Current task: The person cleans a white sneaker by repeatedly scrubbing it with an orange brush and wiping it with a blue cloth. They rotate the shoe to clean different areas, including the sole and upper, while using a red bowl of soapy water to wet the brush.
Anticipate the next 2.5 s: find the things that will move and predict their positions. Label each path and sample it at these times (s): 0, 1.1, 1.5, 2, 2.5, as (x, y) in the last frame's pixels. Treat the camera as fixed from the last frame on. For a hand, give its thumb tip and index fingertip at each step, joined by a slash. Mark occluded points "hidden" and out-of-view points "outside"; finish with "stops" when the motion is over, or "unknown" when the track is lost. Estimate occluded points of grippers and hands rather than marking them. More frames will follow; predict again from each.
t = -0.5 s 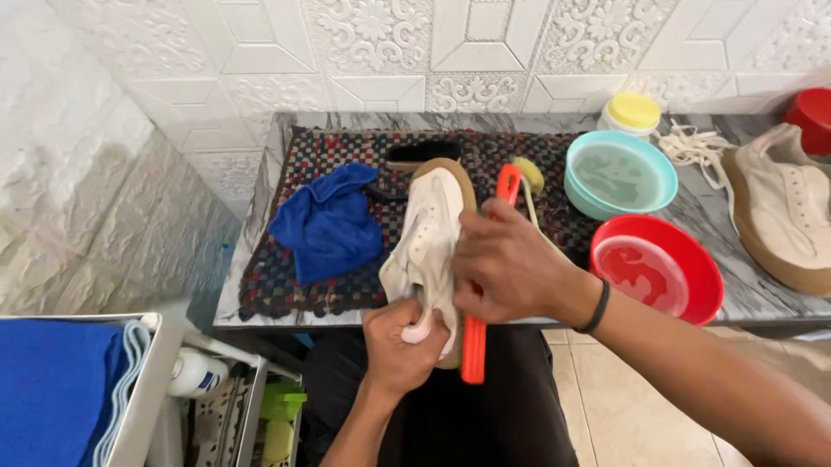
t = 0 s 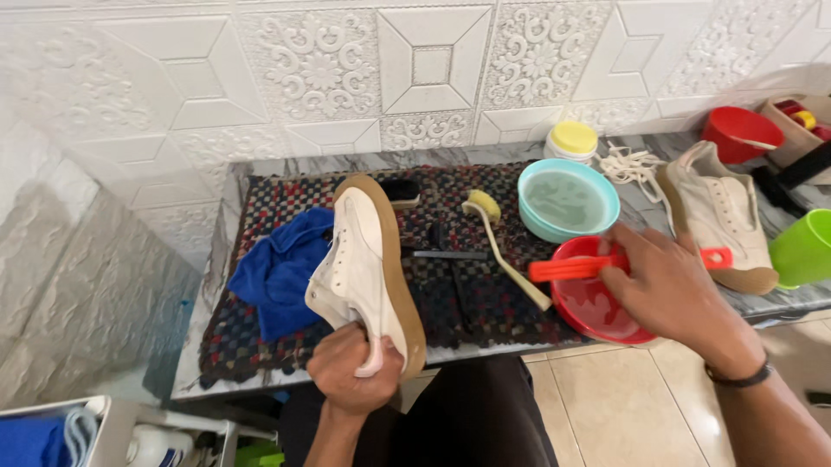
orange scrub brush: (630, 265) (651, 266) (636, 317) (645, 312) (657, 297)
left hand: (387, 335)/(364, 371) (366, 329)/(345, 363) (369, 327)/(345, 367) (364, 331)/(340, 369) (369, 321)/(355, 341)
right hand: (613, 264)/(614, 260) (673, 291)/(672, 267) (680, 316)/(664, 307) (670, 320)/(669, 310) (681, 327)/(672, 296)

